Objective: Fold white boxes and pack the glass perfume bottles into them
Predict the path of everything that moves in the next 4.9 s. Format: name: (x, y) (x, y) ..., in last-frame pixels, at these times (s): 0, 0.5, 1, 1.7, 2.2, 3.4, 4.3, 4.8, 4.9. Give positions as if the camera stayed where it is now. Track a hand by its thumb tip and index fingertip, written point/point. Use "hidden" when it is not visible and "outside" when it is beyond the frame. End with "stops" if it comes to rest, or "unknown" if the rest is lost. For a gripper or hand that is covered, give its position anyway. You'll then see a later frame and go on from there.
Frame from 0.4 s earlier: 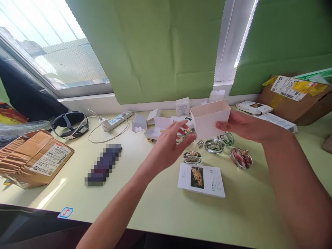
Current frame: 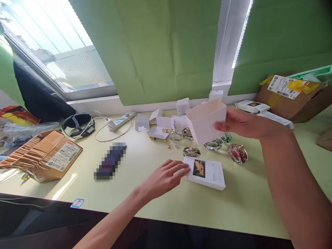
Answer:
white perfume box with flower picture: (205, 172) (207, 174) (207, 174) (219, 165) (195, 148) stops
plain white cardboard liner: (206, 122) (224, 114) (223, 113) (212, 120) (213, 119) (196, 128) (192, 127) (192, 130) (192, 131)
round glass perfume bottle with yellow flowers: (191, 151) (192, 154) (190, 143) (187, 142) hidden hidden hidden hidden hidden
left hand: (180, 178)/(193, 172) (186, 155)/(187, 148) (186, 145)/(186, 139) (198, 167)/(206, 161) (190, 132)/(191, 136) (185, 140)/(188, 142) (183, 141)/(186, 142) stops
right hand: (215, 125)/(199, 110) (232, 118)/(219, 100) (230, 118)/(216, 103) (221, 124)/(205, 110) (220, 125)/(205, 109) (202, 137)/(193, 126) (199, 134)/(189, 122) (199, 139)/(191, 132) (199, 141)/(194, 135)

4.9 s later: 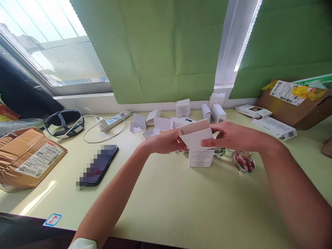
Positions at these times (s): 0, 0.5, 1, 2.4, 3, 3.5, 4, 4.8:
white perfume box with flower picture: (201, 157) (200, 158) (197, 158) (197, 156) (201, 163) (202, 167) (203, 169) (200, 164)
plain white cardboard liner: (197, 136) (197, 135) (195, 135) (199, 140) (200, 154) (200, 162) (202, 164) (200, 157)
left hand: (185, 148)/(190, 149) (196, 146)/(194, 146) (193, 144)/(191, 146) unknown
right hand: (205, 147)/(198, 140) (206, 148)/(204, 142) (204, 141)/(196, 135) (209, 154)/(212, 150) (208, 156)/(208, 164) (209, 168)/(216, 174) (209, 170)/(215, 169) (204, 153)/(209, 148)

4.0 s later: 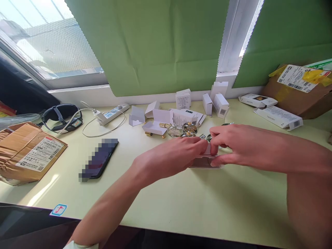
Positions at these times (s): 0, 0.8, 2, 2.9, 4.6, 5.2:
white perfume box with flower picture: (204, 160) (201, 155) (192, 149) hidden (262, 116) (262, 116)
plain white cardboard liner: (203, 156) (202, 148) (190, 143) hidden hidden hidden
left hand: (193, 158)/(202, 159) (198, 148)/(200, 151) (181, 139)/(191, 141) (173, 124)/(174, 122) (173, 139)/(174, 138) (186, 132)/(187, 132)
right hand: (211, 162)/(217, 161) (205, 144)/(211, 139) (205, 138)/(200, 130) unknown

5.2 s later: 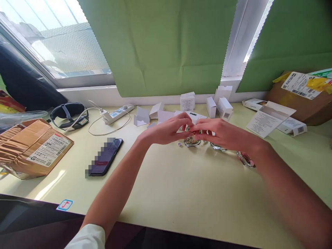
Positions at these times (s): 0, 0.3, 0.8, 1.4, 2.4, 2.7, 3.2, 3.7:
left hand: (192, 133)/(192, 134) (192, 135)/(193, 132) (188, 143)/(187, 140) (188, 144)/(185, 142) (186, 145)/(182, 144) (186, 145)/(182, 144) (185, 146)/(182, 144) (201, 129)/(200, 124)
right hand: (195, 136)/(188, 137) (196, 134)/(193, 136) (200, 130)/(196, 131) (204, 125)/(202, 128) (208, 144)/(204, 138) (208, 145)/(202, 144) (208, 147)/(202, 150) (201, 125)/(199, 115)

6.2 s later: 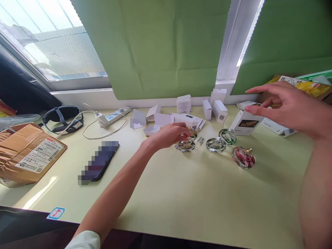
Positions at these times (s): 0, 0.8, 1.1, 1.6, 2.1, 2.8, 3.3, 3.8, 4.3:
left hand: (187, 139)/(190, 139) (189, 140)/(192, 142) (189, 140)/(193, 141) (190, 137)/(191, 138) (190, 138)/(190, 137) (191, 137)/(191, 137) (174, 121)/(172, 126) (150, 143)/(145, 132) (151, 141)/(146, 129)
right hand: (237, 111)/(238, 99) (192, 146)/(194, 146) (192, 146)/(194, 146) (192, 146)/(194, 146) (192, 147)/(193, 146) (193, 147)/(195, 146) (196, 145)/(196, 142) (196, 147)/(188, 134) (190, 153)/(190, 138)

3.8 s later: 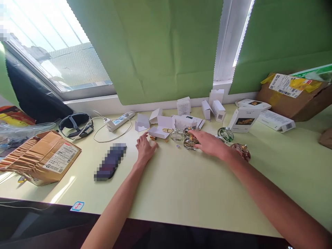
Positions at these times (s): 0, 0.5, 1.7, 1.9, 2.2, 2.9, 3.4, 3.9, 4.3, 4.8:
gold bottle cap: (153, 138) (156, 139) (191, 137) (191, 138) (190, 138) (191, 142) hidden hidden hidden (189, 142)
left hand: (154, 143)/(149, 133) (155, 142)/(150, 131) (191, 134)/(192, 136) (190, 135)/(194, 136) (189, 134)/(194, 135) (199, 126)/(200, 122) (208, 142)/(208, 132) (209, 141)/(210, 134) (209, 144)/(211, 134) (179, 108)/(198, 106)
right hand: (195, 145)/(188, 134) (190, 151)/(190, 137) (191, 150)/(192, 135) (191, 149)/(191, 135) (191, 149)/(192, 134) (192, 150)/(193, 134) (191, 150)/(188, 142) (191, 150)/(188, 142) (191, 150)/(187, 143) (190, 152)/(190, 138)

